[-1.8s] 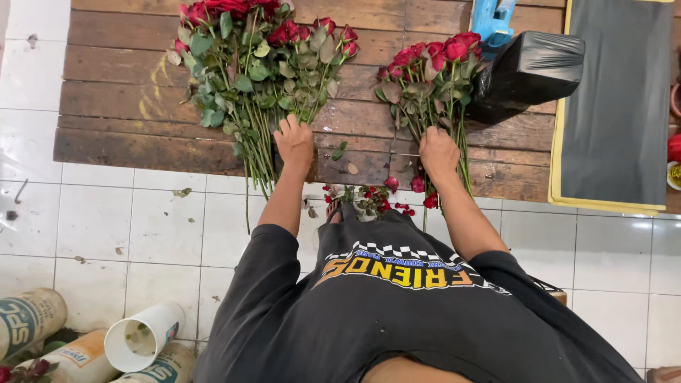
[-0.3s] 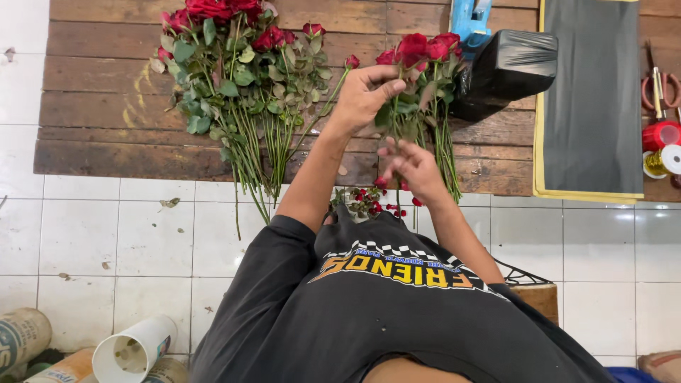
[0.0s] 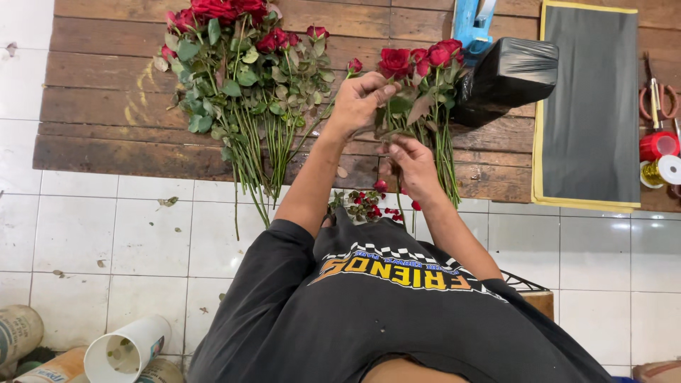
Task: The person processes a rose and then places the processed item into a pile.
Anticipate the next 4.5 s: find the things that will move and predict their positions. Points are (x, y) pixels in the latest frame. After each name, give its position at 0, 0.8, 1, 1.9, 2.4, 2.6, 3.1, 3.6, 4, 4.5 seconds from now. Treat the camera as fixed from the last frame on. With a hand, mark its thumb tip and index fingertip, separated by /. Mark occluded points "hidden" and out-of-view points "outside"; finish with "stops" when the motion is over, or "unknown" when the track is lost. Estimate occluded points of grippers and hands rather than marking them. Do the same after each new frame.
long-stemmed red rose: (396, 104) (407, 110) (408, 112) (406, 140) (410, 143) (416, 108) (443, 107) hidden hidden hidden
small red rosebud on a stem: (328, 109) (328, 109) (328, 109) (328, 109) (328, 109) (328, 109) (333, 107) (388, 93) (414, 101) (435, 102)
left hand: (396, 89)/(393, 96) (403, 117)/(402, 128) (400, 116)/(402, 130) (406, 146)/(393, 153) (401, 144)/(396, 150) (422, 101)/(407, 115) (323, 141)/(312, 135) (368, 150)/(364, 152) (397, 103)/(397, 90) (429, 113)/(427, 115)
right hand: (391, 148)/(389, 140) (414, 120)/(424, 110) (415, 112)/(422, 110) (428, 143)/(433, 135) (430, 150)/(438, 130) (367, 183)/(373, 187) (439, 163)/(444, 154) (377, 145)/(382, 129) (395, 148)/(395, 157) (457, 117)/(461, 109)

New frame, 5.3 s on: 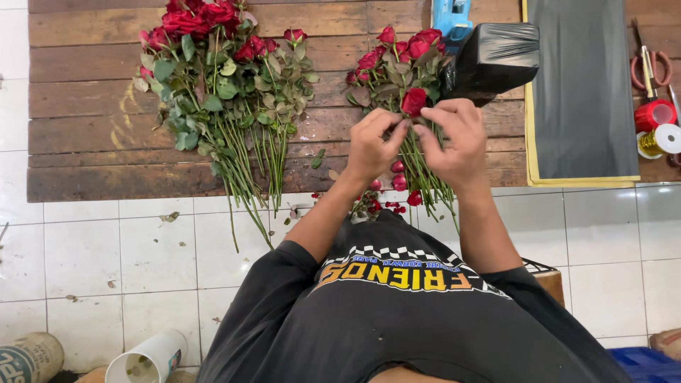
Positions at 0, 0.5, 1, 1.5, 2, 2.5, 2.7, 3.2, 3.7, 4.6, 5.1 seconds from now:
small red rosebud on a stem: (411, 112) (405, 113) (403, 122) (405, 124) (392, 129) (391, 134) (356, 133) (426, 93) hidden hidden hidden
long-stemmed red rose: (289, 81) (289, 81) (289, 81) (289, 81) (289, 81) (289, 81) (289, 81) (289, 92) (329, 71) (398, 114) (409, 117)
left hand: (408, 120)/(405, 123) (400, 120)/(400, 126) (396, 129)/(396, 136) (396, 129)/(400, 135) (387, 125)/(398, 139) (388, 131)/(395, 152) (354, 123)/(364, 141) (285, 146)/(279, 144) (334, 149)/(336, 157) (386, 107)/(387, 109) (391, 128)/(391, 126)
right hand: (417, 124)/(423, 111) (425, 121)/(431, 125) (407, 127)/(414, 120) (414, 123)/(418, 128) (424, 132)/(424, 120) (407, 147)/(415, 143) (415, 176)/(410, 131) (425, 148)/(432, 132) (353, 154)/(351, 138) (405, 157)/(415, 140) (385, 161)/(380, 164)

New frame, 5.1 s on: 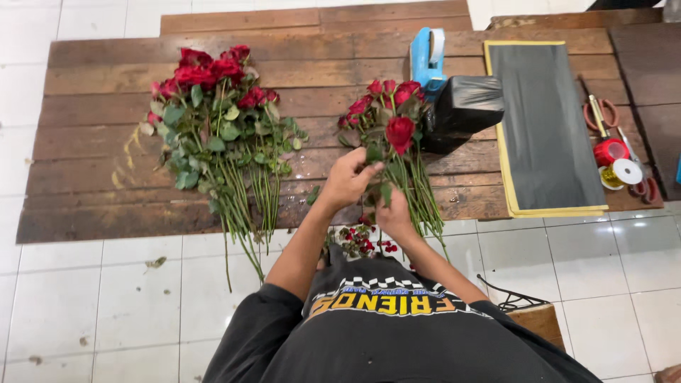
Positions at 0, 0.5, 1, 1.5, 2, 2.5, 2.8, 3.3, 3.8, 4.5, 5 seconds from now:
long-stemmed red rose: (393, 154) (337, 141) (343, 158) (354, 170) (358, 172) (373, 177) (362, 164) (376, 162) (382, 163) (386, 160) (371, 164)
left hand: (378, 164)/(378, 162) (327, 122)/(337, 129) (341, 158)/(342, 161) (353, 176)/(347, 186) (357, 172)/(366, 177) (374, 176)/(381, 187) (365, 161)/(362, 169) (374, 168)/(368, 180) (377, 167)/(375, 170) (379, 165)/(377, 170) (371, 159)/(375, 151)
right hand: (373, 195)/(369, 198) (367, 212)/(371, 213) (370, 201)/(373, 182) (348, 174)/(354, 170) (385, 203)/(387, 188) (387, 178)/(392, 180) (380, 215)/(378, 190) (374, 167)/(372, 160) (384, 157)/(387, 160) (381, 152)/(384, 158) (384, 200)/(377, 172)

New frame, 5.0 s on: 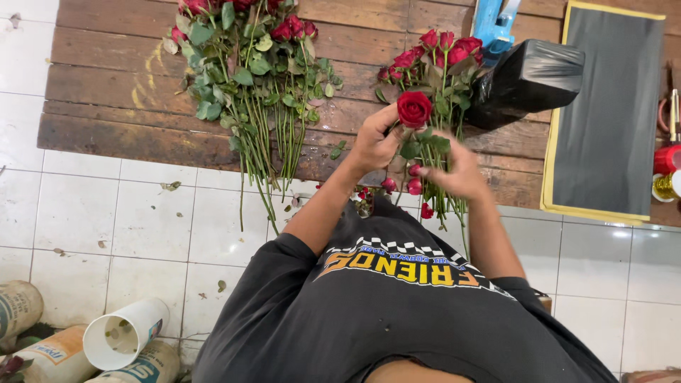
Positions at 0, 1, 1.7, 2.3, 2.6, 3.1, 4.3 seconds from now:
long-stemmed red rose: (412, 126) (459, 98) hidden hidden hidden hidden hidden
long-stemmed red rose: hidden (312, 79) (408, 97) (400, 122) (405, 120) (401, 138) (377, 92)
left hand: (417, 121)/(424, 113) (319, 125)/(313, 128) (407, 81)/(410, 79) (402, 116)/(410, 125) (404, 114)/(412, 125) (401, 136)/(405, 149) (383, 55)/(375, 62)
right hand: (419, 168)/(418, 136) (396, 138)/(397, 126) (405, 145)/(402, 142) (431, 134)/(442, 111) (408, 134)/(422, 115) (465, 176)/(458, 159) (393, 179)/(392, 151)

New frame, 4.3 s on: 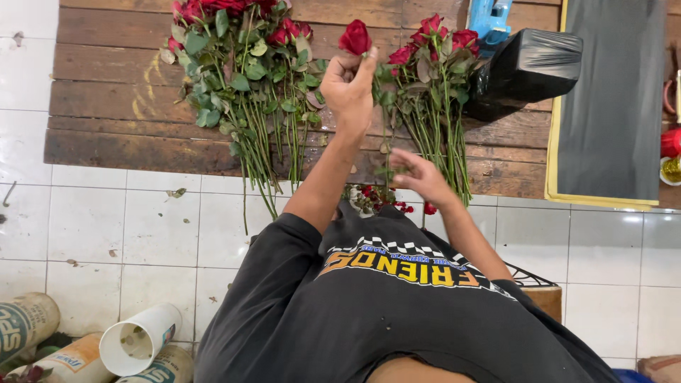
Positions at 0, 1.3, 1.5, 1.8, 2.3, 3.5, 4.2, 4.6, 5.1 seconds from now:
long-stemmed red rose: (372, 90) (450, 83) hidden hidden hidden hidden hidden hidden hidden
long-stemmed red rose: hidden (301, 80) (301, 80) (301, 80) (301, 80) (294, 61) (316, 46) (391, 89) (376, 99)
left hand: (374, 54)/(367, 61) (285, 127)/(273, 131) (318, 144)/(301, 133) (290, 136)/(284, 138) (270, 124)/(268, 111) (283, 110)/(284, 112) (306, 114)/(309, 116) (394, 159)/(394, 164) (382, 81)/(389, 77)
right hand: (393, 177)/(391, 149) (419, 158)/(455, 126) (440, 148)/(468, 124) (389, 164)/(392, 145) (343, 137)/(346, 124) (314, 224)/(302, 214) (328, 215)/(321, 216) (393, 150)/(396, 146) (390, 158)/(382, 166)

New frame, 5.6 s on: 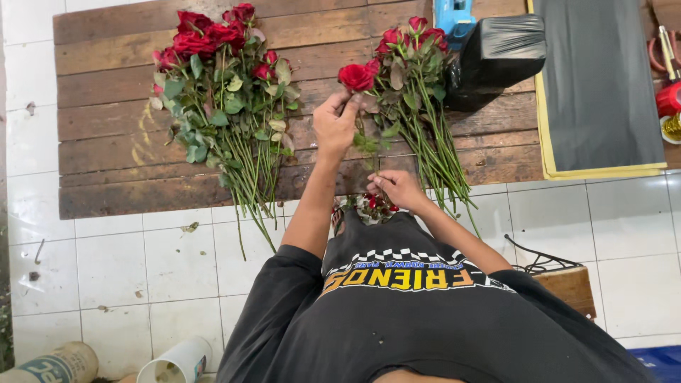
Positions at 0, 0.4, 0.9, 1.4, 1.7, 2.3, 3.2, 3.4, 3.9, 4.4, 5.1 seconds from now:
long-stemmed red rose: (364, 117) (381, 115) (375, 117) (369, 117) (372, 117) (379, 113) (359, 124) (362, 123) (373, 108) (357, 112) (433, 85)
left hand: (357, 95)/(358, 94) (378, 119)/(376, 121) (370, 120)/(368, 127) (365, 117)/(364, 125) (366, 116)/(368, 120) (373, 116)/(373, 116) (354, 120)/(363, 120) (355, 121)/(365, 123) (370, 116)/(368, 120) (350, 116)/(362, 120) (271, 147)/(268, 153)
right hand: (375, 177)/(369, 178) (386, 118)/(393, 105) (377, 115)/(383, 115) (394, 113)/(405, 95) (394, 117)/(397, 112) (376, 107)/(388, 98) (410, 145)/(412, 133) (399, 129)/(402, 109) (365, 113)/(380, 98) (435, 163)/(418, 132) (450, 148)/(449, 133)

